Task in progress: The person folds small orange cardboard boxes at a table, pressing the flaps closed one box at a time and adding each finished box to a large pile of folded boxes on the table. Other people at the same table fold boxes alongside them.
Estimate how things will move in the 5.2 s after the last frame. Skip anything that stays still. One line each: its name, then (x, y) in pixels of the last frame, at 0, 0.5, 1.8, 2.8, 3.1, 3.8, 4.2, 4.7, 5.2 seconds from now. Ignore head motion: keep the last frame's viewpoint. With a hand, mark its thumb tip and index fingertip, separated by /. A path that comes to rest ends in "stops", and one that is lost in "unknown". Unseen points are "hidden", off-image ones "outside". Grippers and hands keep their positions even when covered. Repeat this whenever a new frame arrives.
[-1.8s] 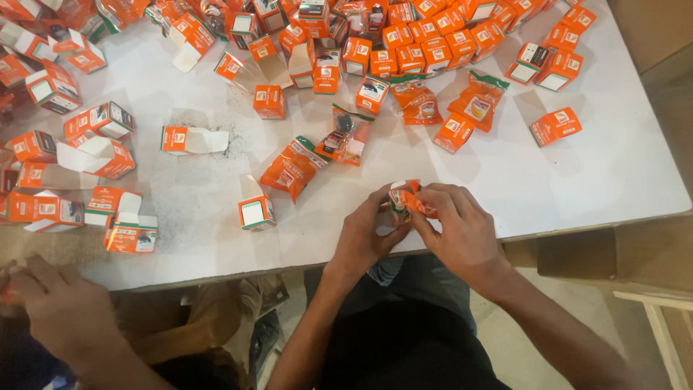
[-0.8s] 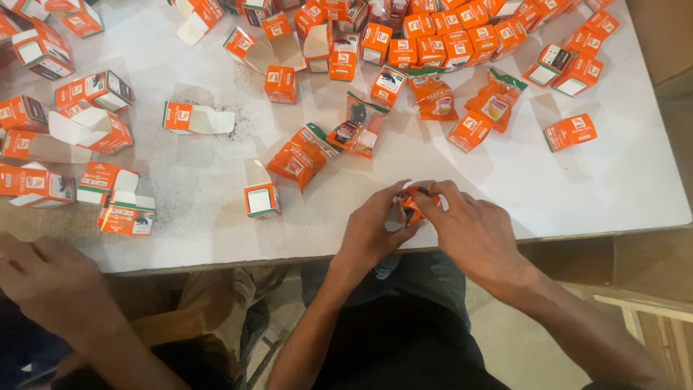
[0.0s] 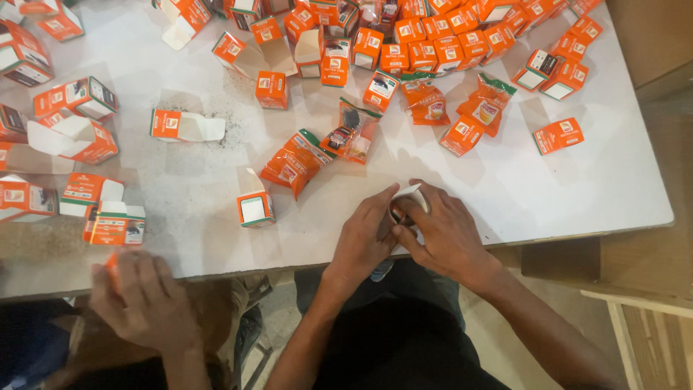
small orange cardboard box: (405, 208) (411, 205) (411, 214) (406, 210) (434, 158) (454, 147) stops
small orange cardboard box: (334, 65) (334, 65) (334, 65) (334, 65) (334, 65) (334, 65) (374, 157) (416, 224) (418, 221)
orange plastic packet: (352, 132) (352, 132) (352, 132) (352, 132) (352, 132) (419, 245) (471, 245) (434, 232) (426, 219)
left hand: (390, 226)/(383, 178) (426, 220)/(424, 191) (429, 238)/(432, 231) (416, 230)/(413, 219) (350, 257)/(347, 233) (335, 142)/(354, 100) (435, 179)/(443, 166) (481, 296)/(468, 217) (462, 261)/(444, 219)
right hand: (389, 225)/(389, 197) (434, 231)/(436, 197) (444, 228)/(442, 219) (426, 222)/(425, 211) (432, 197)/(422, 174) (469, 282)/(458, 264) (567, 280)/(548, 258) (511, 260)/(496, 241) (462, 263)/(461, 231)

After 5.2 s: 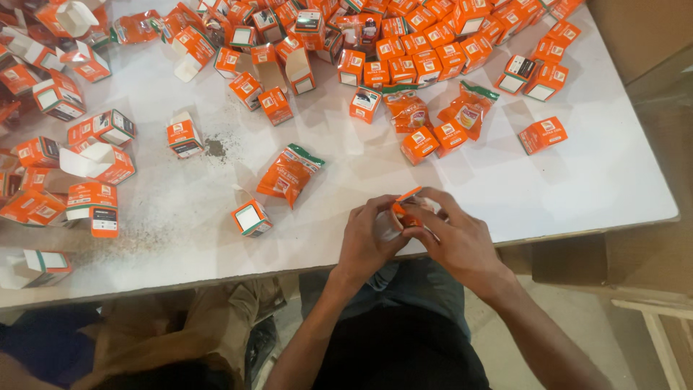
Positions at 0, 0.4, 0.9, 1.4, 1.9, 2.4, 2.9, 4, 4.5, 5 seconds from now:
small orange cardboard box: (401, 214) (395, 207) (392, 202) (391, 208) (375, 194) (379, 192) (379, 218) (382, 208) (494, 150) (512, 131)
orange plastic packet: (409, 213) (397, 204) (391, 207) hidden hidden hidden hidden hidden hidden hidden
orange plastic packet: (469, 109) (469, 109) (469, 109) (469, 109) (469, 109) (469, 109) (469, 109) (469, 109) (469, 109) (452, 100)
left hand: (411, 232)/(393, 197) (407, 222)/(386, 193) (404, 217)/(387, 182) (398, 232)/(391, 191) (391, 216)/(394, 187) (387, 216)/(399, 194) (388, 229)/(380, 221) (399, 221)/(397, 206) (393, 229)/(362, 176) (382, 202)/(377, 168)
right hand: (408, 232)/(405, 205) (399, 218)/(403, 197) (396, 235)/(401, 184) (400, 240)/(408, 205) (406, 216)/(399, 193) (406, 220)/(403, 202) (405, 228)/(407, 218) (413, 225)/(400, 206) (500, 169)/(508, 143) (456, 115)/(467, 74)

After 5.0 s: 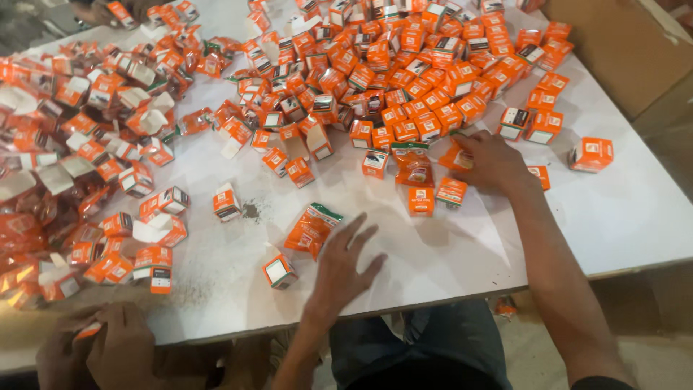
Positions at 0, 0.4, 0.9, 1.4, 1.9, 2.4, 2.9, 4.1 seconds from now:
small orange cardboard box: (316, 139) (316, 139) (321, 126) (370, 265) (364, 271) (365, 250) stops
orange plastic packet: (458, 157) (468, 145) (477, 148) (456, 267) (375, 268) (370, 249) hidden (361, 241)
left hand: (382, 258)/(373, 227) (324, 177)/(302, 145) (343, 144)/(334, 140) (383, 286)/(378, 258) (384, 292)/(368, 246) (375, 276)/(358, 234) (369, 270)/(347, 229) (365, 261)/(350, 238)
right hand: (450, 173)/(456, 137) (463, 153)/(476, 134) (469, 161)/(480, 132) (436, 268)/(437, 259) (368, 281)/(374, 252) (372, 271)/(369, 243) (363, 252)/(358, 244) (367, 264)/(363, 231)

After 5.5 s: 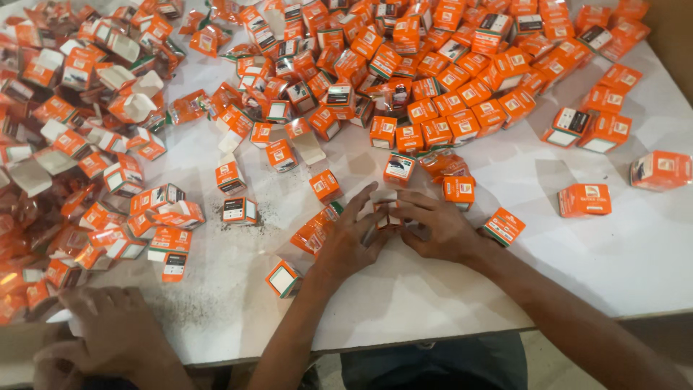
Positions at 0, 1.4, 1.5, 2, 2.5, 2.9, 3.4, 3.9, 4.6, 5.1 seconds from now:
small orange cardboard box: (386, 211) (416, 207) (415, 208) (422, 212) stops
small orange cardboard box: (304, 140) (304, 140) (304, 140) (288, 129) (389, 284) (403, 285) (399, 284) (395, 275) (395, 275) (388, 276)
orange plastic packet: (443, 164) (443, 164) (443, 164) (444, 172) (450, 303) (411, 278) (399, 293) (397, 287) (393, 277) hidden
left hand: (388, 233)/(385, 212) (334, 204)/(334, 192) (295, 175)/(292, 156) (289, 153)/(282, 150) (388, 330)/(380, 300) (390, 322)/(360, 270) (378, 331)/(360, 289) (370, 315)/(351, 280) (367, 317)/(350, 286) (374, 312)/(360, 286)
right hand: (400, 233)/(395, 213) (406, 222)/(404, 213) (410, 227)/(408, 219) (448, 194)/(447, 163) (445, 331)/(450, 276) (394, 306)/(382, 291) (378, 322)/(372, 300) (380, 315)/(365, 293) (381, 314)/(392, 285) (376, 314)/(371, 286)

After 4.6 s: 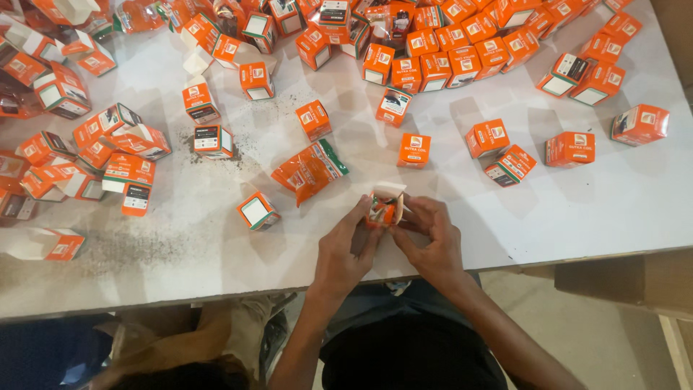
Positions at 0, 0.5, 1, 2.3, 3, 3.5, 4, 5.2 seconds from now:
small orange cardboard box: (386, 209) (379, 208) (384, 222) (479, 91) stops
small orange cardboard box: (230, 52) (230, 52) (230, 52) (230, 52) (345, 145) (412, 226) (402, 240) (405, 224)
orange plastic packet: (310, 170) (310, 170) (310, 170) (391, 204) (440, 198) (424, 227) (407, 241) (401, 226)
left hand: (379, 231)/(365, 199) (387, 226)/(374, 199) (380, 236)/(366, 234) (317, 143)/(313, 123) (360, 168)/(340, 173) (431, 260)/(418, 216) (418, 271)/(401, 225) (417, 268)/(403, 229)
right hand: (392, 229)/(406, 201) (385, 230)/(384, 201) (397, 234)/(399, 232) (382, 214)/(367, 196) (451, 213)/(450, 182) (420, 261)/(440, 237) (415, 283)/(414, 234) (410, 265)/(414, 238)

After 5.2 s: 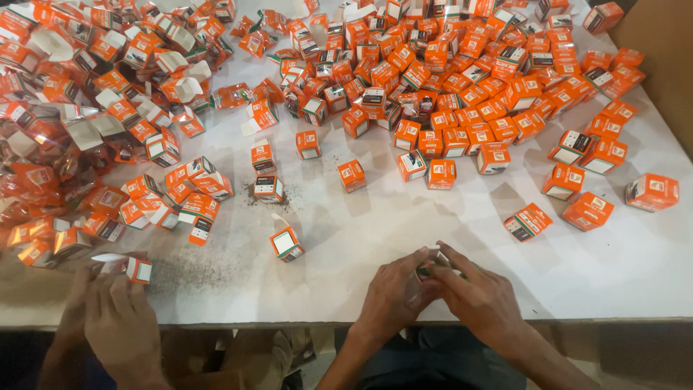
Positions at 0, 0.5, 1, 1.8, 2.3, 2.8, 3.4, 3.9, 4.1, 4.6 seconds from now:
small orange cardboard box: (429, 266) (428, 262) (427, 247) (430, 254) (430, 258) (433, 243) (440, 246) (442, 243) (445, 239) (443, 230)
left hand: (437, 292)/(423, 250) (432, 284)/(399, 248) (424, 277)/(418, 242) (425, 273)/(430, 260) (424, 276)/(427, 262) (424, 267)/(424, 256) (429, 265)/(429, 255) (436, 268)/(436, 261) (432, 264)/(437, 253) (435, 256)/(437, 242)
right hand: (430, 286)/(433, 263) (432, 299)/(430, 251) (441, 281)/(429, 247) (435, 282)/(431, 258) (437, 276)/(439, 261) (435, 263)/(434, 251) (442, 264)/(440, 247) (451, 266)/(445, 257) (449, 265)/(444, 247) (451, 259)/(446, 244)

